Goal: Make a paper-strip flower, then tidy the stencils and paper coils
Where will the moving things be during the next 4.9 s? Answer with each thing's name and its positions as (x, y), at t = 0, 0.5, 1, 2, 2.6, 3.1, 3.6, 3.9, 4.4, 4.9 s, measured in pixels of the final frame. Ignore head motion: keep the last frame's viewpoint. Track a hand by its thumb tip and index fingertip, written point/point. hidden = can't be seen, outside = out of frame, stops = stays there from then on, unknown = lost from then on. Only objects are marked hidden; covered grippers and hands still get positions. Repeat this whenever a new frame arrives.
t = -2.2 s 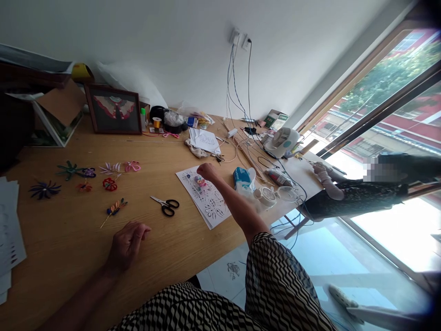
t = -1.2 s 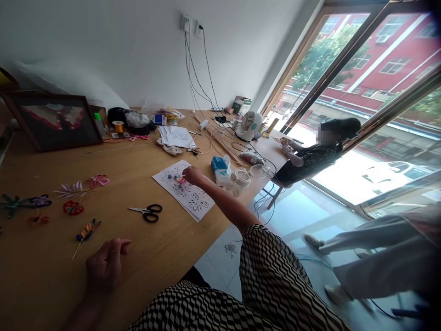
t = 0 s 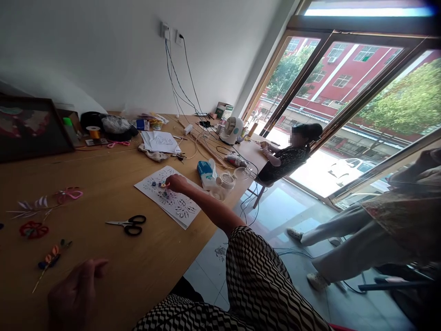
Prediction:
orange and blue paper-strip flower: (52, 257) (52, 257) (52, 257) (52, 257) (52, 257) (52, 257) (52, 257) (44, 266) (75, 217) (75, 215)
left hand: (90, 262)/(107, 266) (90, 262)/(107, 265) (91, 263)/(106, 263) (90, 262)/(106, 262) (92, 261)/(108, 262) (95, 258)/(109, 265) (27, 272)/(35, 263) (26, 272)/(35, 263) (22, 272)/(34, 266) (28, 268)/(38, 263)
right hand: (168, 188)/(166, 186) (169, 187)/(167, 186) (175, 181)/(172, 180) (173, 183)/(171, 180) (180, 187)/(180, 184) (159, 198)/(157, 194) (94, 237)/(90, 233) (64, 261)/(48, 255) (83, 217)/(76, 213) (75, 232)/(75, 234)

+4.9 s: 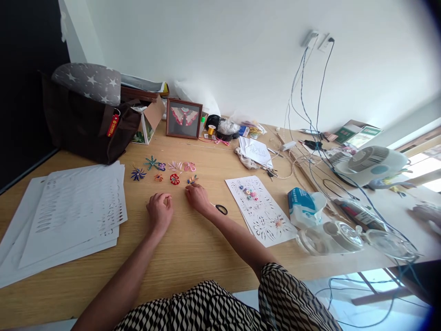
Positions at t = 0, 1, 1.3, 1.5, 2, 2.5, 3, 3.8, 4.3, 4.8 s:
dark blue and white paper-strip flower: (138, 174) (138, 174) (138, 174) (138, 174) (138, 174) (138, 174) (138, 174) (137, 177) (147, 177) (147, 177)
left hand: (169, 198)/(172, 198) (171, 199)/(174, 199) (173, 200)/(176, 199) (174, 200)/(177, 199) (174, 200)/(177, 199) (174, 200)/(178, 200) (175, 201)/(179, 200) (176, 202)/(180, 200) stops
right hand: (187, 192)/(186, 193) (195, 190)/(189, 188) (196, 183)/(194, 182) (193, 180)/(194, 182) (190, 190)/(186, 190) (181, 179)/(179, 179) (160, 177)/(159, 172) (143, 174)/(138, 173) (169, 158)/(167, 156) (167, 164)/(168, 161)

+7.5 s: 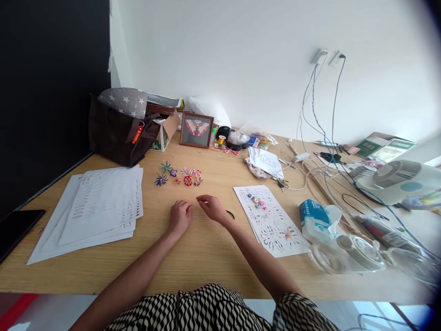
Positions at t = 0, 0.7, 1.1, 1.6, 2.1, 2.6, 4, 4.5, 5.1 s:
stack of white stencil sheets: (99, 204) (99, 204) (98, 206) (103, 208) (103, 214) (105, 235) (194, 204) (194, 210) (201, 201)
left hand: (190, 207)/(194, 208) (142, 220)/(139, 211) (75, 213)/(64, 214) (91, 214)/(79, 217) (79, 226)/(61, 226) unknown
right hand: (200, 202)/(194, 200) (218, 220)/(213, 218) (215, 219)/(208, 214) (140, 221)/(139, 218) (133, 214)/(135, 215) (141, 222)/(141, 218) (216, 202)/(215, 195) (218, 205)/(218, 201) (233, 196)/(234, 198)

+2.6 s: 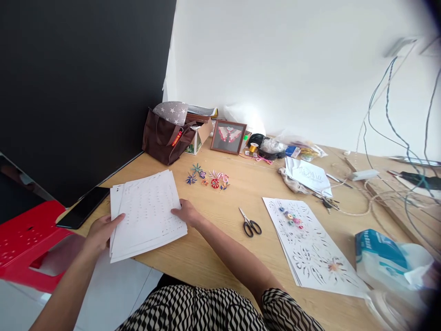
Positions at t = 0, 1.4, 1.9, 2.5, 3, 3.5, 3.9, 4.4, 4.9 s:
stack of white stencil sheets: (147, 214) (220, 204) (219, 210) (227, 203) (223, 202) (226, 199) (227, 200) (218, 202) (216, 201)
right hand: (173, 212)/(172, 208) (241, 207)/(242, 200) (243, 210)/(244, 207) (261, 205)/(262, 207) (261, 205)/(260, 202) (262, 205)/(263, 204) (268, 205)/(269, 205) (291, 206)/(292, 207) (285, 205)/(285, 205)

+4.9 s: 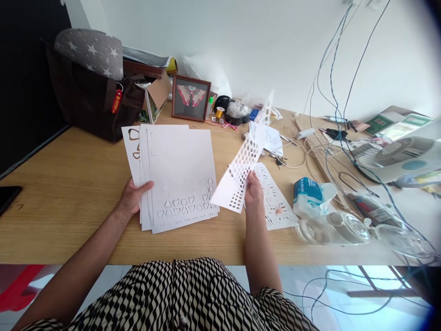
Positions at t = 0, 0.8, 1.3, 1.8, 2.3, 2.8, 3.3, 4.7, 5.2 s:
stack of white stencil sheets: (179, 178) (185, 172) (177, 177) (176, 179) (184, 184) (174, 178) (174, 181) (173, 173) (200, 166)
left hand: (155, 182)/(151, 169) (154, 181)/(151, 169) (153, 181)/(151, 169) (154, 181)/(153, 169) (154, 181)/(152, 170) (151, 179)/(151, 169) (154, 182)/(150, 168) (150, 178)/(151, 172) (140, 172)/(147, 168)
right hand: (247, 170)/(247, 170) (236, 174)/(237, 171) (264, 175)/(265, 172) unknown

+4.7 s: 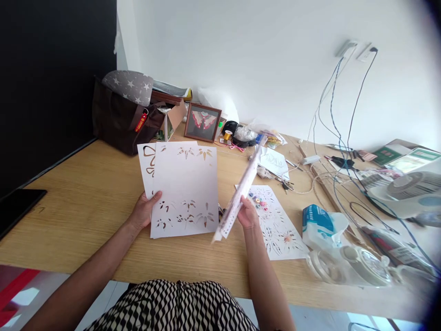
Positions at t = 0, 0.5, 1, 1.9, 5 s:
stack of white stencil sheets: (184, 189) (209, 185) (255, 189) (201, 190) (163, 199)
left hand: (164, 192)/(163, 186) (156, 186)/(160, 182) (152, 185)/(156, 181) (159, 190)/(168, 190) (161, 204)/(157, 200)
right hand: (241, 196)/(239, 194) (241, 195)/(241, 193) (254, 196)/(255, 194) (227, 197)/(226, 193) (269, 200)/(265, 197)

